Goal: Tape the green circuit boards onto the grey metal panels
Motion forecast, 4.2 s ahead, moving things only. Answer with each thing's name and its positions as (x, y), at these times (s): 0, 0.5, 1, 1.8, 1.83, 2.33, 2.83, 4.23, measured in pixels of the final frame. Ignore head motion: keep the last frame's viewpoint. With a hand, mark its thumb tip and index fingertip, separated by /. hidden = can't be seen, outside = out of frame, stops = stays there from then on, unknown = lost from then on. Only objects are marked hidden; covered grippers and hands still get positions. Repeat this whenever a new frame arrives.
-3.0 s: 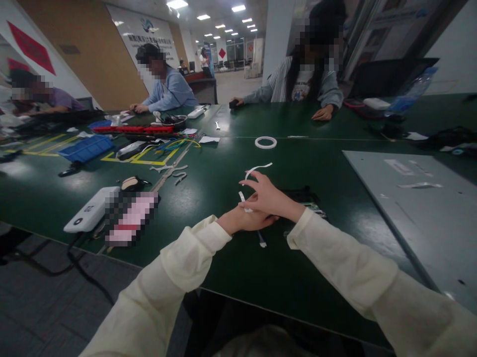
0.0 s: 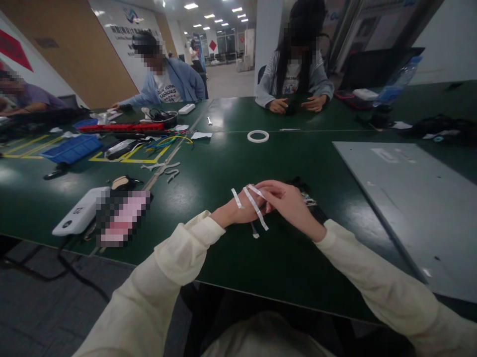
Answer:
green circuit board in black bracket: (307, 200) (307, 200) (307, 200) (304, 202) (305, 202) (296, 180) (297, 179) (297, 190)
grey metal panel: (414, 200) (414, 200) (420, 203) (414, 203) (411, 203) (385, 209) (332, 220) (287, 219)
short white tape strip: (237, 198) (236, 198) (238, 199) (242, 198) (243, 198) (223, 185) (216, 181) hidden
long white tape strip: (256, 207) (257, 206) (258, 206) (264, 203) (264, 203) (243, 188) (238, 185) (249, 201)
long white tape strip: (256, 190) (257, 190) (269, 198) (273, 192) (273, 192) (250, 172) (245, 168) (259, 188)
left hand: (269, 209)/(274, 200) (270, 206)/(279, 189) (277, 219)/(279, 186) (286, 222)/(281, 178) (286, 222)/(281, 177) (267, 201)/(263, 159) (263, 198)/(259, 156) (269, 220)/(270, 174)
right hand: (260, 193)/(256, 188) (265, 193)/(264, 174) (341, 179)/(349, 169) (333, 181)/(334, 166) (332, 181)/(333, 166) (316, 203)/(308, 187) (295, 269)/(276, 259) (290, 214)/(289, 176)

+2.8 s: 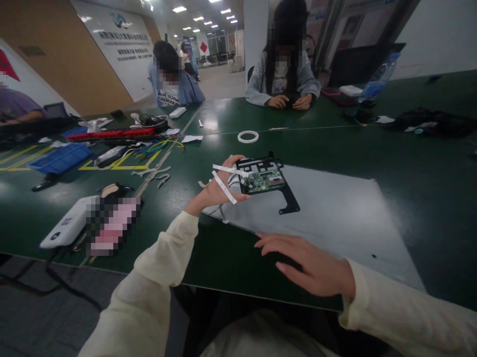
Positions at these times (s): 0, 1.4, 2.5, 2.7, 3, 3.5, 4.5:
green circuit board in black bracket: (263, 180) (269, 195) (270, 190) (270, 194) (271, 199) (273, 200) (276, 201)
grey metal panel: (313, 216) (276, 218) stops
long white tape strip: (224, 187) (236, 202) (237, 201) (238, 201) (240, 205) stops
long white tape strip: (230, 170) (246, 189) (245, 187) (246, 188) (248, 191) stops
left hand: (249, 199)/(244, 157) (256, 220)/(257, 174) (258, 216)/(256, 172) (259, 217)/(256, 175) (262, 219)/(259, 178) stops
right hand: (279, 267)/(261, 258) (277, 213)/(276, 175) (282, 213)/(278, 176) (282, 214)/(278, 178) (285, 216)/(280, 179) (288, 215)/(280, 180) (296, 187)/(286, 174)

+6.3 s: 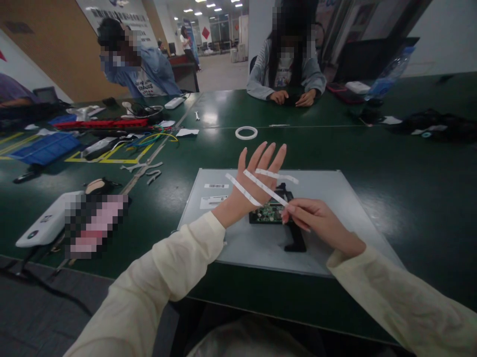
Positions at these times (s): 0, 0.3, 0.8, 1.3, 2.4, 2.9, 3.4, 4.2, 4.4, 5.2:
short white tape strip: (243, 190) (213, 168) (242, 194) hidden (241, 196) (242, 196) (244, 194) (248, 201) (250, 203) (248, 220)
long white tape strip: (266, 188) (272, 185) (289, 194) (290, 196) hidden hidden hidden (284, 198) stops
long white tape strip: (277, 176) (239, 147) (274, 182) hidden (273, 185) (272, 185) (273, 186) (285, 194) (283, 198) (300, 233)
left hand: (274, 174)/(284, 147) (244, 152)/(241, 128) (277, 187)/(277, 159) unknown
right hand: (286, 208)/(283, 221) (290, 200)/(288, 213) (291, 193)/(292, 210) (293, 196)/(295, 210) (294, 201)/(298, 213) (294, 202)/(300, 213) (295, 203)/(302, 213) (307, 196)/(296, 203) (302, 201)/(300, 213) (308, 225)/(315, 236)

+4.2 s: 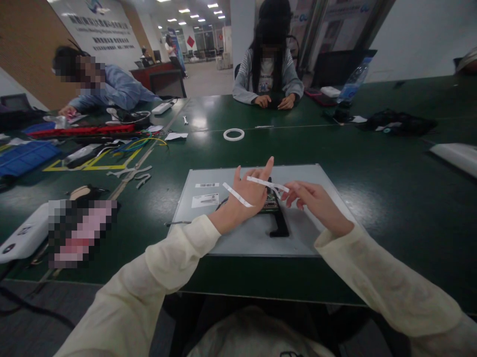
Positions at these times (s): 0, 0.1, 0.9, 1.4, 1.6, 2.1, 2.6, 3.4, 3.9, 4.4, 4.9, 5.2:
short white tape strip: (237, 195) (238, 197) (238, 213) (240, 222) (242, 224) (244, 222) (244, 218) (239, 217) (232, 215) (227, 207) (224, 202) (225, 204)
long white tape strip: (267, 183) (265, 186) (282, 217) (283, 219) (281, 219) (283, 219) (279, 221) (277, 223) stops
left hand: (264, 189)/(272, 159) (264, 189)/(275, 161) (273, 212)/(279, 202) (275, 219)/(276, 214) (275, 219)/(275, 217) (273, 221)/(277, 215) (271, 219)/(276, 209) (264, 218)/(270, 203) (268, 214)/(270, 207) (245, 211)/(248, 214) (224, 194)/(225, 196) (223, 197)/(226, 197)
right hand: (287, 185)/(280, 194) (283, 190)/(284, 202) (291, 213)/(298, 223) (289, 214)/(300, 224) (287, 215)/(299, 225) (288, 217)/(300, 224) (291, 217)/(303, 222) (280, 235)/(276, 219) (248, 239)/(241, 237) (253, 194)/(250, 192) (228, 217)/(225, 217) (225, 221)/(223, 220)

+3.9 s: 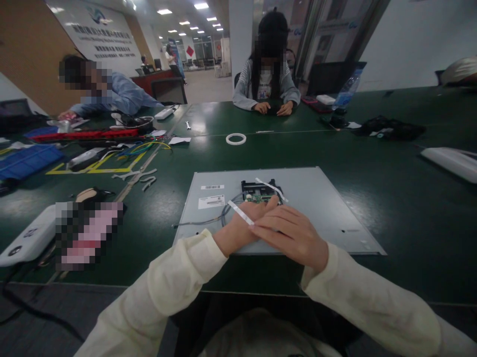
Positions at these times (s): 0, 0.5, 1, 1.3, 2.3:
short white tape strip: (241, 213) (234, 207) (230, 203) stops
left hand: (274, 214)/(276, 207) (253, 210)/(256, 213) (231, 195)/(232, 196) (229, 198)/(232, 198) (223, 184)/(227, 180)
right hand: (259, 234)/(253, 233) (261, 193)/(258, 192) (235, 217)/(232, 217) (232, 221)/(230, 220) (225, 263)/(209, 247)

